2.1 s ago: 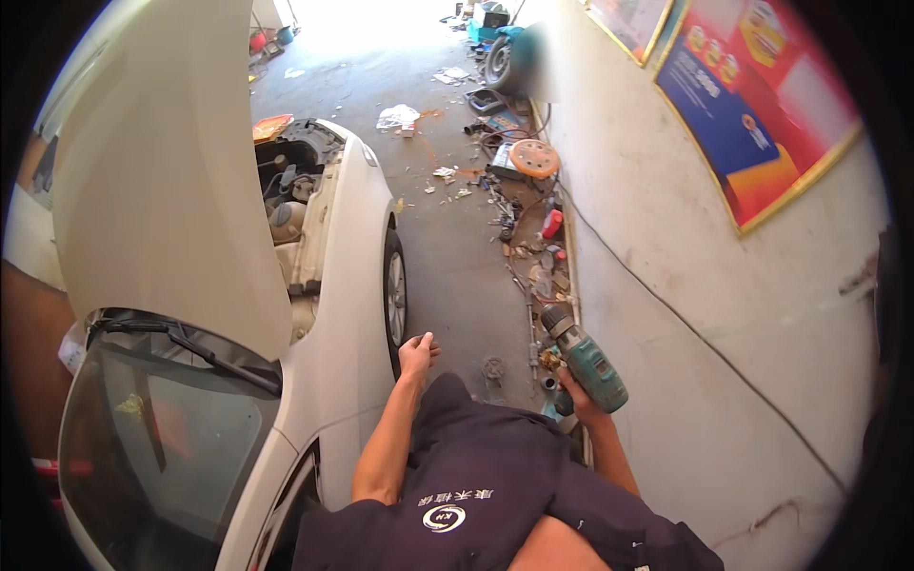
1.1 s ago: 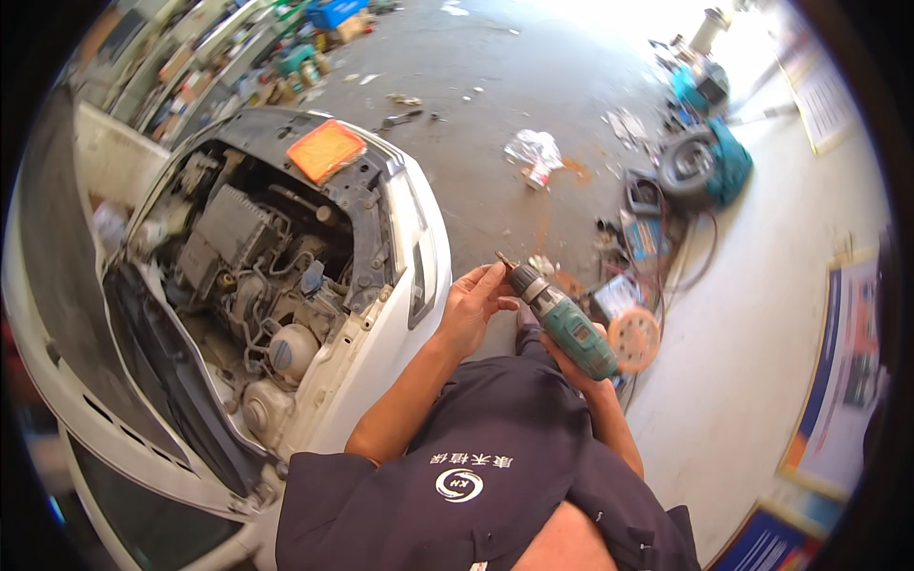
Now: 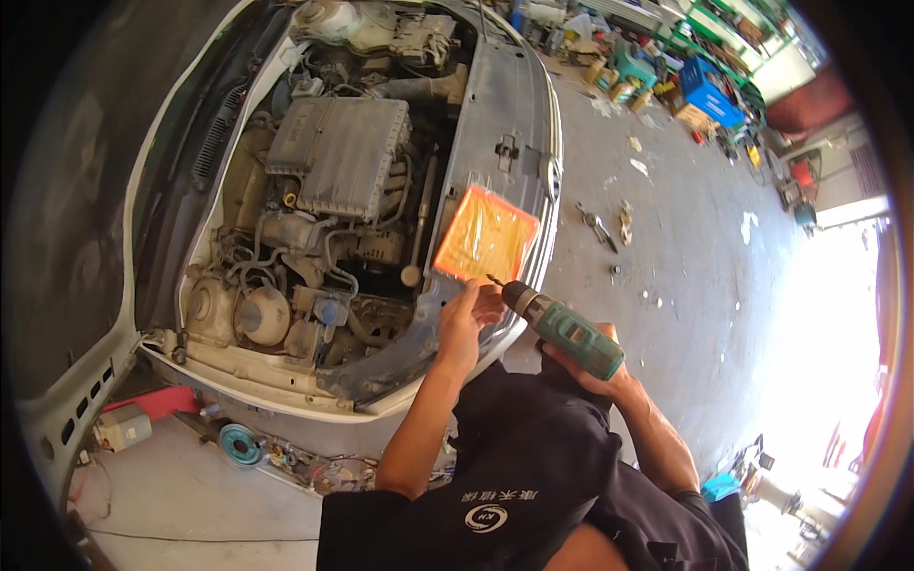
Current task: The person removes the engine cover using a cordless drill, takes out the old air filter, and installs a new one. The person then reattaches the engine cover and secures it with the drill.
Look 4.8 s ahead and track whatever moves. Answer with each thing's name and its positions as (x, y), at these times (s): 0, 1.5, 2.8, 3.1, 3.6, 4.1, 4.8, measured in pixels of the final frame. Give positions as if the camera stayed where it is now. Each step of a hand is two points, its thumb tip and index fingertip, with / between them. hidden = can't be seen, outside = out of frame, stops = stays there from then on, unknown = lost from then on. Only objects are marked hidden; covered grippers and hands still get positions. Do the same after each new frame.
teal cordless drill: (568, 331) (396, 71) (365, 89) (367, 86) (366, 79) (361, 77) (367, 68)
left hand: (468, 280)/(493, 287) (381, 109)/(364, 109) (374, 111)/(363, 108) (377, 111)/(365, 106) (379, 111)/(368, 107) stops
right hand: (550, 350)/(554, 341) (405, 85)/(402, 82) (392, 74)/(391, 75) (387, 69)/(383, 72) (382, 68)/(371, 70) (379, 75)/(366, 78) (386, 69)/(374, 70)

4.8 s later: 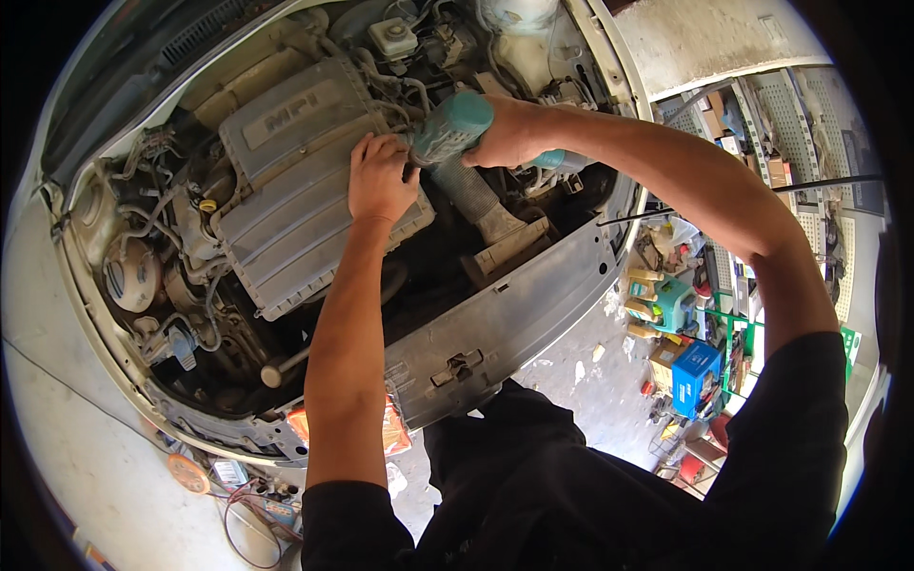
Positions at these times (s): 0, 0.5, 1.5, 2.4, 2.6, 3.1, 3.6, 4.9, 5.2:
teal cordless drill: (453, 128) (440, 128) (441, 73) (402, 60) (407, 53) (402, 57) (403, 53) (360, 10) (349, 16)
left hand: (415, 165)/(407, 162) (412, 169)/(407, 157) (418, 157)/(386, 130) (418, 159)/(392, 138) (418, 159)/(394, 140) (419, 160)/(393, 142) stops
right hand: (465, 162)/(457, 138) (462, 163)/(449, 137) (438, 113)/(452, 108) (409, 98)/(426, 99) (413, 97)/(428, 98) (412, 97)/(423, 95) (413, 96)/(423, 94) (359, 45)/(378, 47) (349, 50)/(366, 52)

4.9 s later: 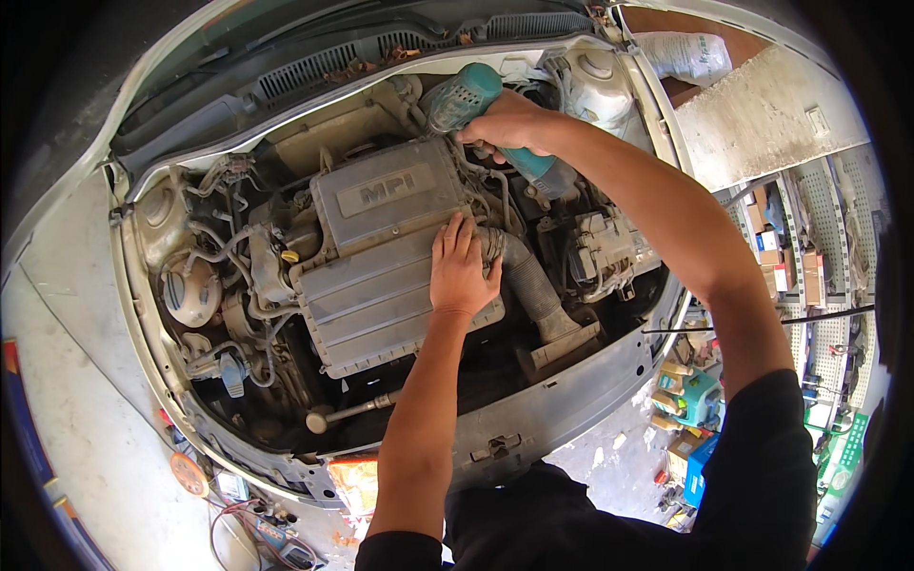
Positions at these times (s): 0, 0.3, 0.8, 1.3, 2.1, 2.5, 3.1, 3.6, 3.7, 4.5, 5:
teal cordless drill: (466, 98) (452, 100) (450, 103) (449, 102) (438, 91) (440, 94) (441, 86) (440, 87) (438, 87) (343, 114) (343, 121)
right hand: (460, 134)/(478, 141) (448, 135)/(463, 140) (446, 136)/(466, 143) (446, 137)/(461, 143) (447, 127)/(463, 133) (446, 129)/(462, 134) (446, 123)/(463, 129) (448, 125)/(463, 128) (447, 125)/(461, 127) (347, 154)/(367, 155) (343, 161)/(363, 162)

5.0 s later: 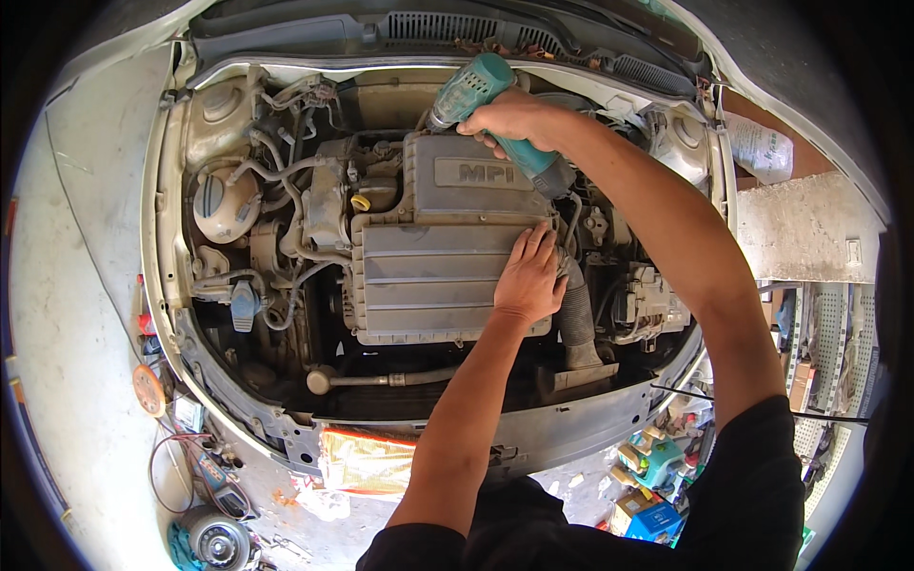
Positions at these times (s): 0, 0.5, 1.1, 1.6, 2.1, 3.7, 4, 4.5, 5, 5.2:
teal cordless drill: (473, 91) (453, 86) (446, 85) (450, 82) (445, 80) (606, 375) (603, 376) (630, 391) stops
grey ribbed MPI engine cover: (456, 240) (456, 240) (456, 240) (456, 240) (456, 240) (417, 218) (414, 220) (425, 219) (434, 226) (443, 224)
left hand: (563, 277)/(550, 252) (564, 278)/(551, 252) (564, 278)/(551, 251) (565, 278)/(553, 249) (561, 276)/(549, 253) (339, 294)/(330, 296) (331, 296)/(328, 307) (329, 292)/(325, 303) (337, 286)/(329, 293) (346, 284)/(340, 294)
right hand: (458, 130)/(475, 140) (453, 128)/(471, 134) (457, 125)/(472, 132) (460, 124)/(479, 131) (455, 124)/(477, 132) (604, 395)/(622, 368) (606, 393)/(623, 364) (549, 366)/(558, 337) (522, 294)/(526, 300) (523, 284)/(535, 281)

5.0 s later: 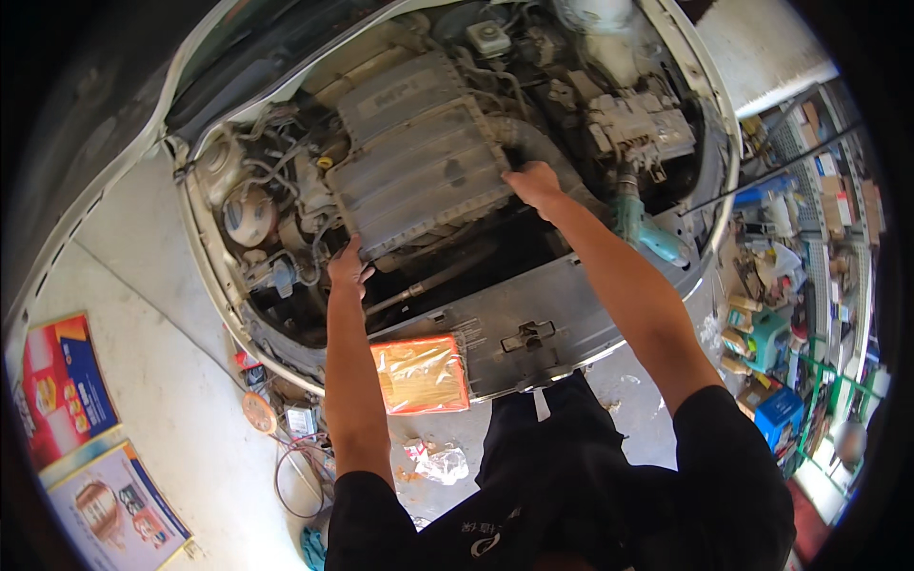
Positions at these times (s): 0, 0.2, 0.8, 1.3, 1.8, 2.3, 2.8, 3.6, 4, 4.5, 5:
grey ribbed MPI engine cover: (416, 157) (421, 153) (418, 151) (423, 151) (428, 151) (389, 119) (362, 99) (403, 94) (360, 134) (346, 148) (347, 146)
left hand: (354, 234)/(356, 245) (360, 229)/(364, 242) (366, 216)/(357, 241) (367, 203)/(357, 222) (365, 203)/(351, 225) (276, 171)/(292, 167) (256, 151)/(266, 147) (267, 143)/(275, 140) (277, 164)/(287, 156) (273, 172)/(287, 160) (273, 172)/(288, 159)
right hand: (503, 174)/(517, 180) (498, 164)/(520, 162) (492, 170)/(524, 176) (488, 170)/(520, 169) (489, 162)/(528, 160) (494, 65)/(492, 91) (420, 185)/(418, 157) (414, 136)/(406, 129) (422, 161)/(419, 148) (415, 213)/(416, 205) (416, 204)/(411, 203)

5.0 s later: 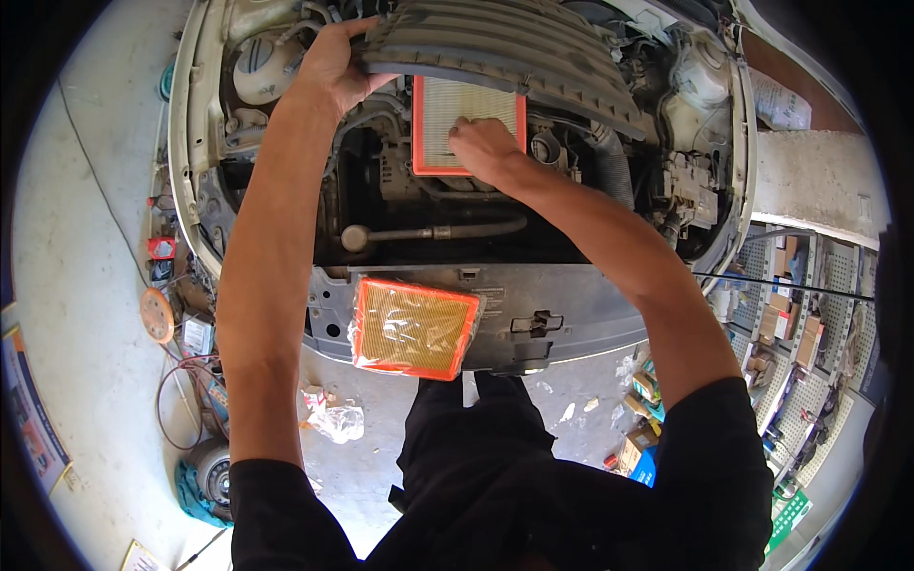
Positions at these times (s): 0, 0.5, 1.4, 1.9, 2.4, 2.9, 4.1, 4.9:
grey ribbed MPI engine cover: (500, 51) (502, 41) (486, 94) (516, 109) stops
old pale air filter with red rim: (470, 123) (472, 120) (578, 291) stops
new yellow air filter with orange rim: (416, 328) (416, 328) (416, 328) (412, 328) (434, 331) (428, 337) (435, 406) (372, 338)
clear plastic wrapper: (420, 328) (420, 328) (420, 328) (416, 328) (438, 332) (433, 336) (453, 408) (543, 424)
left hand: (368, 23)/(386, 22) (378, 9)/(391, 15) (373, 67)/(384, 69) (337, 115)/(335, 111) (369, 339)/(359, 327) (467, 349)/(454, 334) (406, 385)/(409, 383) (280, 378)/(283, 368)
right hand: (473, 146)/(468, 143) (471, 150)/(473, 140) (561, 321)/(567, 313) (449, 332)/(465, 333) (476, 337)/(481, 336) (468, 337)/(468, 333) (437, 405)/(450, 399) (547, 407)/(548, 408)

